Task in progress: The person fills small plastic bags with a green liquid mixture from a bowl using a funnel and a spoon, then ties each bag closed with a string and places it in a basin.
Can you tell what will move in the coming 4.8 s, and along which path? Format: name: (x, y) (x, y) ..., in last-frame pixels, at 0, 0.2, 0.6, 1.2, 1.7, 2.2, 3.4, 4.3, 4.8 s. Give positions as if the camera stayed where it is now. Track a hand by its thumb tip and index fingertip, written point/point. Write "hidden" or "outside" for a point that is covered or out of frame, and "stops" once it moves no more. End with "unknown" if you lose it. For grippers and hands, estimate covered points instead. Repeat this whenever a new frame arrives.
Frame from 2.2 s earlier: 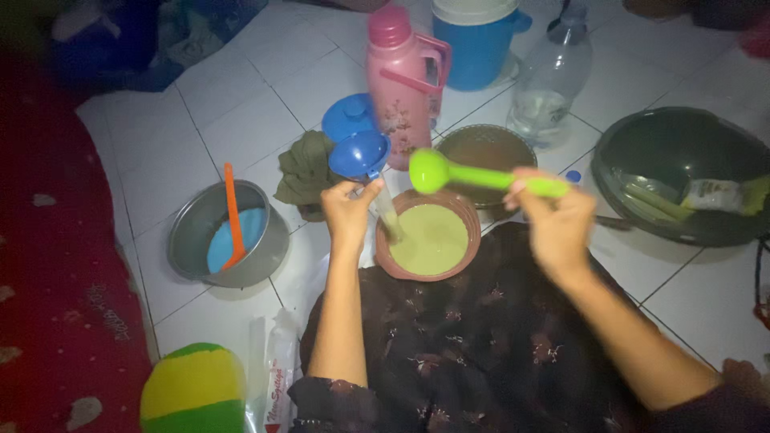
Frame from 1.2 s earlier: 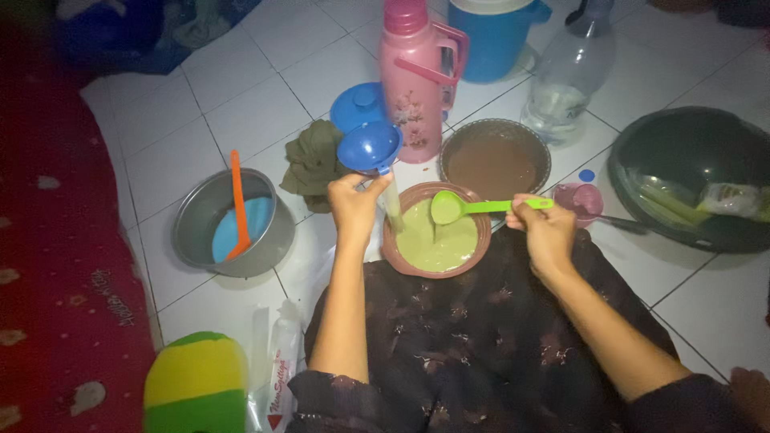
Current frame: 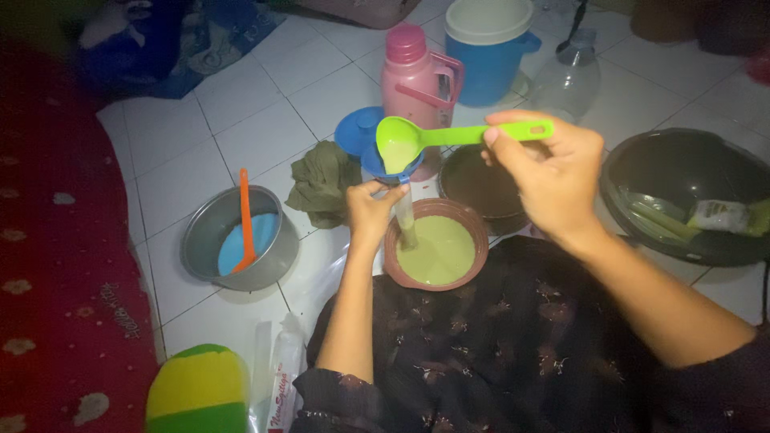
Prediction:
green plastic ladle: (455, 136) (451, 142) (468, 130) (480, 212) (472, 248) (477, 223) (486, 138) (479, 267) (479, 267)
blue plastic funnel: (391, 167) (390, 167) (385, 165) (380, 150) (401, 112) (390, 147) (383, 165) (478, 125) (609, 118)
narrow clear plastic bag: (404, 216) (404, 217) (403, 217) (398, 210) (425, 189) (408, 208) (402, 221) (477, 200) (548, 197)
left hand: (405, 188)/(398, 186) (406, 188)/(398, 188) (404, 188)/(397, 185) (398, 181)/(390, 180) (419, 151)/(415, 145) (407, 180)/(402, 174) (401, 193)/(396, 189) (474, 165)/(470, 162) (564, 169)/(565, 160)
right hand: (494, 135)/(492, 120) (492, 151)/(490, 134) (528, 112)/(522, 106) (516, 210)/(508, 206) (481, 250)/(480, 241) (501, 236)/(502, 223) (534, 160)/(535, 145) (570, 171)/(577, 148) (584, 153)/(609, 83)

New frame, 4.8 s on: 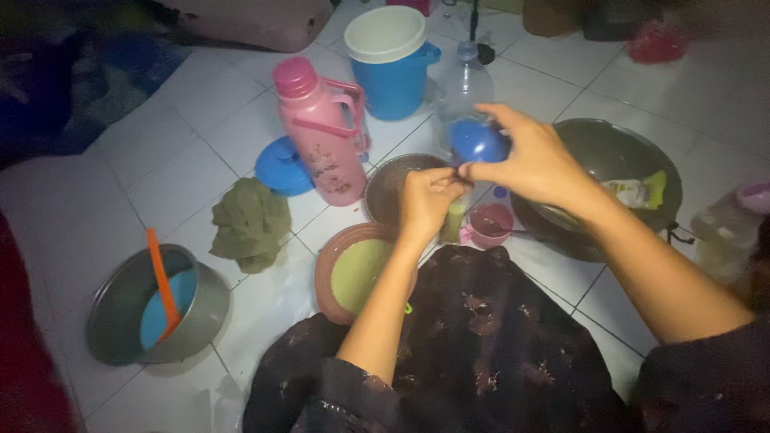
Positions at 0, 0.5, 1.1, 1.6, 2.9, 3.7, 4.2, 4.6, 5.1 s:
blue plastic funnel: (478, 142) (513, 209) (513, 218) stops
narrow clear plastic bag: (455, 216) (450, 217) (445, 194) (385, 208) (369, 228) (361, 226) (350, 213) (371, 235) (366, 272)
left hand: (464, 187)/(464, 177) (462, 180)/(460, 175) (441, 150)/(442, 147) (386, 170)/(395, 163) (368, 171)/(379, 177) (327, 169)/(338, 173) (309, 169)/(318, 163) (330, 172)/(344, 171) (388, 213)/(393, 223)
right hand: (467, 176)/(478, 104) (498, 227)/(521, 190) (445, 159)/(443, 156) (376, 151)/(375, 153) (344, 152)/(345, 139) (379, 256)/(375, 246) (367, 249)/(368, 241) (402, 253)/(380, 257) (397, 213)/(370, 197)

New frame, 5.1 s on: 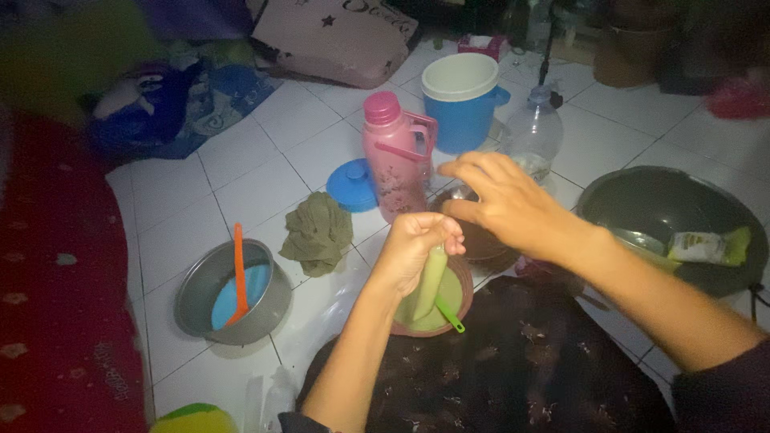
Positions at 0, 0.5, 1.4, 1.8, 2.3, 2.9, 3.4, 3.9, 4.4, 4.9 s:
narrow clear plastic bag: (430, 277) (426, 297) (507, 301) (535, 327) (549, 292) (549, 291) (552, 302) (549, 289) (550, 295) (557, 297)
left hand: (455, 225)/(458, 235) (461, 276)/(461, 275) (517, 275)/(517, 271) (541, 300)/(546, 291) (543, 293)/(546, 290) (546, 297)/(548, 289) (555, 305)/(553, 298) (540, 282)/(545, 288) (541, 288)/(549, 281) (554, 297)/(556, 295)
right hand: (469, 222)/(446, 206) (491, 259)/(495, 254) (536, 272)/(533, 287) (550, 289)/(544, 305) (553, 304)/(561, 287) (559, 301)/(561, 295) (558, 307)/(559, 304) (558, 295)/(563, 282) (560, 288)/(561, 284) (565, 283)/(565, 277)

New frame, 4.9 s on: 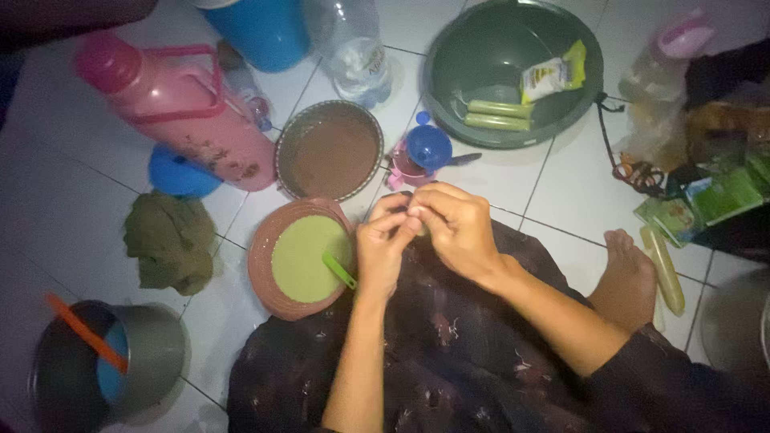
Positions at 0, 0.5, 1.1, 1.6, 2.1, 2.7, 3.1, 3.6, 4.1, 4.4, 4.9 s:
narrow clear plastic bag: (419, 224) (413, 202) (491, 104) (471, 88) hidden hidden hidden hidden hidden hidden hidden
narrow clear plastic bag: hidden hidden hidden hidden hidden (221, 333) (184, 344) (192, 349) (226, 354) (221, 347) (235, 346)
left hand: (418, 221)/(421, 216) (423, 213)/(422, 205) (417, 161)/(398, 129) (370, 186)/(361, 163) (161, 368)/(159, 361) (190, 374)/(197, 367) (146, 350)/(167, 331) (168, 337)/(137, 313) (220, 334)/(196, 296) (222, 318)/(230, 312) (243, 328)/(235, 326)
right hand: (417, 210)/(414, 203) (414, 193)/(414, 196) (525, 30)/(522, 39) (483, 77)/(488, 55) (204, 338)/(200, 337) (235, 321)/(235, 317) (180, 344)/(183, 343) (207, 347)/(207, 332) (194, 321)/(184, 308) (204, 309)/(193, 293) (235, 352)/(227, 336)

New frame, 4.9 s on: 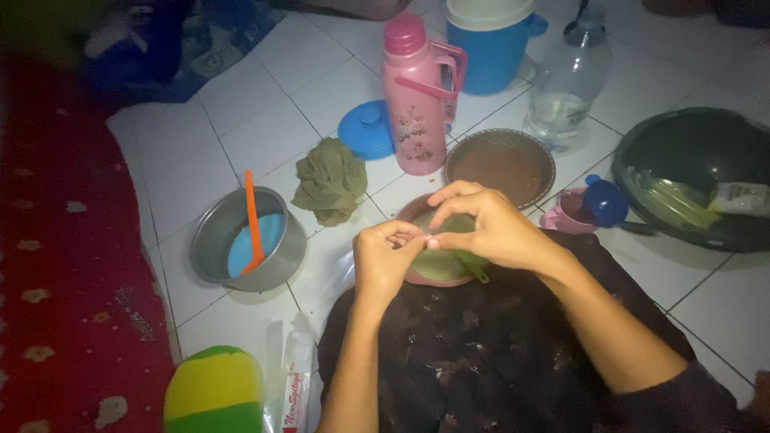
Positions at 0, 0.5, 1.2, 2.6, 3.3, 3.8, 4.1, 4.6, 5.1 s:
green plastic ladle: (474, 268) (467, 247) (457, 213) (452, 267) (452, 267) (450, 276) (433, 230) (463, 238) (440, 233)
blue plastic funnel: (604, 203) (604, 203) (604, 203) (525, 173) (441, 198) (360, 213) (338, 216) (345, 214) (339, 215)
narrow clear plastic bag: (426, 247) (402, 256) (381, 246) (456, 236) (434, 288) (387, 276) (377, 270) stops
left hand: (428, 240)/(421, 237) (428, 263)/(428, 255) (389, 226)/(374, 241) (488, 238)/(462, 239) (436, 224)/(443, 230) (368, 240)/(372, 234) (355, 244)/(356, 235) stops
right hand: (439, 245)/(436, 232) (419, 248)/(409, 245) (458, 205)/(460, 203) (550, 193)/(556, 182) (471, 211)/(462, 199) (442, 271)/(439, 261) (440, 241)/(428, 237) (473, 243)/(470, 238) (445, 242)/(438, 236)

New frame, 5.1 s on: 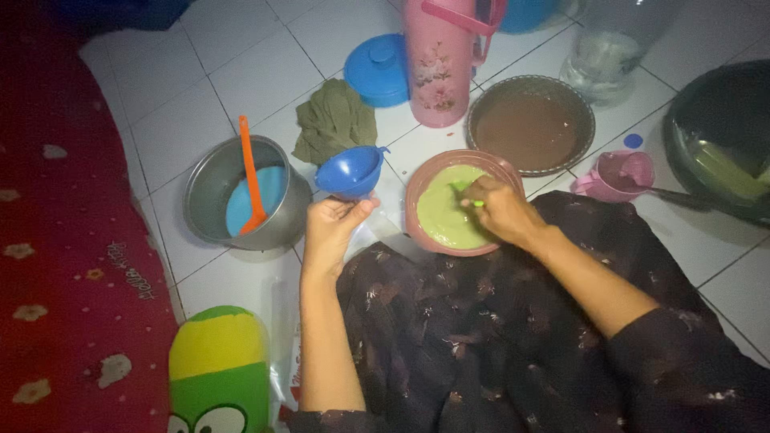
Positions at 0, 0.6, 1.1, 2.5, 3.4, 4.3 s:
green plastic ladle: (464, 196) (476, 194) (495, 186) (507, 193) (543, 87) (540, 49)
blue plastic funnel: (350, 172) (354, 169) (358, 169) (376, 157) (407, 145) (389, 101)
narrow clear plastic bag: (392, 237) (392, 230) (395, 230) (407, 222) (417, 215) (417, 163)
left hand: (371, 204)/(370, 195) (373, 202)/(373, 190) (377, 201)/(376, 190) (393, 191)/(393, 182) (418, 180)/(414, 176) (414, 132)/(409, 126)
right hand: (468, 205)/(460, 199) (463, 196)/(461, 192) (491, 181)/(500, 189) (537, 186)/(532, 186) (608, 50)/(592, 48) (601, 53)/(589, 37)

